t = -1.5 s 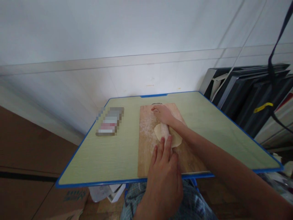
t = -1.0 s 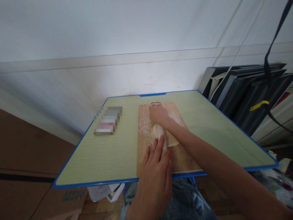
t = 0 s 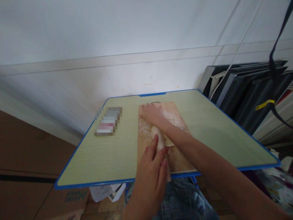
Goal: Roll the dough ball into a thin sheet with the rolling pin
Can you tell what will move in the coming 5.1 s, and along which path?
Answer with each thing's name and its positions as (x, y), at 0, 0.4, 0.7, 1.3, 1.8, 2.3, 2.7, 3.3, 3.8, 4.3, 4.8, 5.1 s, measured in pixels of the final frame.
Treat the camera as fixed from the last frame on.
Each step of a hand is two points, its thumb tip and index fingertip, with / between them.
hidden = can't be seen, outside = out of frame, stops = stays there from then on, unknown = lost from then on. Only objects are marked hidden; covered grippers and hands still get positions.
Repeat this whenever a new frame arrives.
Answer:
wooden rolling pin: (159, 135) (161, 132) (158, 133) (157, 133) (159, 133) (163, 137) (158, 128) (156, 120) (158, 128) (158, 126) (155, 121) (155, 120)
left hand: (164, 162)/(169, 146) (169, 162)/(174, 153) (164, 162)/(169, 148) (162, 161)/(167, 152) (163, 164)/(169, 152) (151, 157)/(153, 137) (152, 131)/(147, 122) (146, 116)/(145, 116) (152, 130)/(148, 121) (151, 123)/(148, 119) (146, 115)/(145, 114) (146, 112)/(142, 110)
right hand: (143, 113)/(143, 107) (147, 110)/(147, 108) (146, 113)/(146, 110) (142, 114)/(144, 111) (149, 114)/(146, 112) (175, 126)/(170, 124) (169, 117)/(166, 113) (162, 108)/(162, 108) (169, 119)/(166, 116) (167, 116)/(164, 111) (161, 109)/(161, 107) (162, 106)/(163, 107)

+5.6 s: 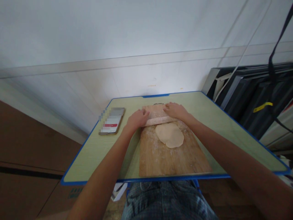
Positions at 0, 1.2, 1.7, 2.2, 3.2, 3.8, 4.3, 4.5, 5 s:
wooden rolling pin: (157, 120) (159, 123) (162, 127) (166, 128) (163, 132) (160, 131) (158, 131) (156, 132) (152, 135)
left hand: (148, 112)/(145, 113) (148, 118)/(147, 117) (150, 119)/(150, 114) unknown
right hand: (165, 109)/(166, 109) (169, 115)/(166, 109) (176, 129)/(173, 126) (176, 138)/(173, 130) (160, 154)/(160, 138) (151, 163)/(154, 141) (151, 160)/(150, 144) (149, 162)/(147, 146) (148, 163)/(143, 151)

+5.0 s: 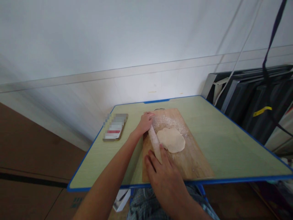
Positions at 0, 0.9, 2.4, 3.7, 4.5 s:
wooden rolling pin: (154, 140) (168, 137) (167, 128) stops
left hand: (151, 119)/(156, 115) (152, 123)/(155, 122) (157, 117)/(155, 118) (159, 117)/(157, 120) (156, 115)/(155, 114)
right hand: (151, 169)/(146, 156) (180, 147)/(180, 134) (178, 123)/(174, 122) (181, 122)/(177, 119) (180, 119)/(178, 119)

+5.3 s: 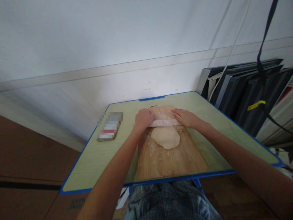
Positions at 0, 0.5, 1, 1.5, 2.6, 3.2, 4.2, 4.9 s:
wooden rolling pin: (163, 123) (164, 125) (165, 128) (164, 132) (163, 131) (162, 130) (162, 130) (168, 131)
left hand: (150, 113)/(149, 115) (152, 116)/(151, 118) (152, 120)/(151, 123) (152, 129)/(149, 122) (153, 127)/(154, 122) (153, 124)/(153, 121) (153, 124)/(151, 119) (160, 135)/(160, 126)
right hand: (174, 114)/(171, 113) (177, 120)/(173, 120) (177, 124)/(173, 120) (178, 134)/(173, 126) (172, 127)/(169, 120) (172, 124)/(169, 119) (171, 126)/(169, 121) (180, 132)/(178, 127)

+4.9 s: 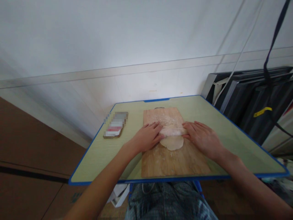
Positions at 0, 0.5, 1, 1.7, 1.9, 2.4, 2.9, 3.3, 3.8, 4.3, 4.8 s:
wooden rolling pin: (171, 132) (172, 128) (172, 129) (173, 132) (175, 136) (173, 133) stops
left hand: (164, 136)/(164, 127) (167, 121)/(165, 121) (168, 120)/(164, 117) (170, 125)/(166, 121) (171, 131)/(168, 125) (169, 124)/(165, 120) unknown
right hand: (183, 134)/(182, 129) (178, 119)/(176, 117) (181, 123)/(179, 119) (184, 128)/(182, 121) (186, 135)/(185, 127) (183, 127)/(181, 123) (182, 124)/(181, 121) (183, 126)/(180, 123) stops

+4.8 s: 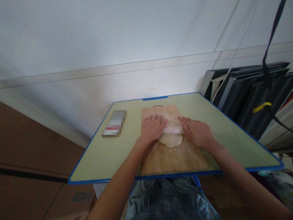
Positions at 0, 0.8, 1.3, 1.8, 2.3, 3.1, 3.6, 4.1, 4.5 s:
left hand: (167, 120)/(162, 118) (160, 117)/(156, 116) (159, 118)/(156, 114) (158, 119)/(155, 115) (158, 120)/(155, 115) (157, 117)/(155, 117) (158, 118)/(156, 117) (158, 119)/(156, 117) (159, 121)/(156, 116)
right hand: (184, 124)/(179, 118) (181, 119)/(177, 115) (181, 119)/(178, 117) (182, 121)/(178, 117) (182, 122)/(178, 118) (178, 117)/(176, 115) (178, 117)/(177, 114) (178, 118)/(176, 114) (181, 122)/(178, 116)

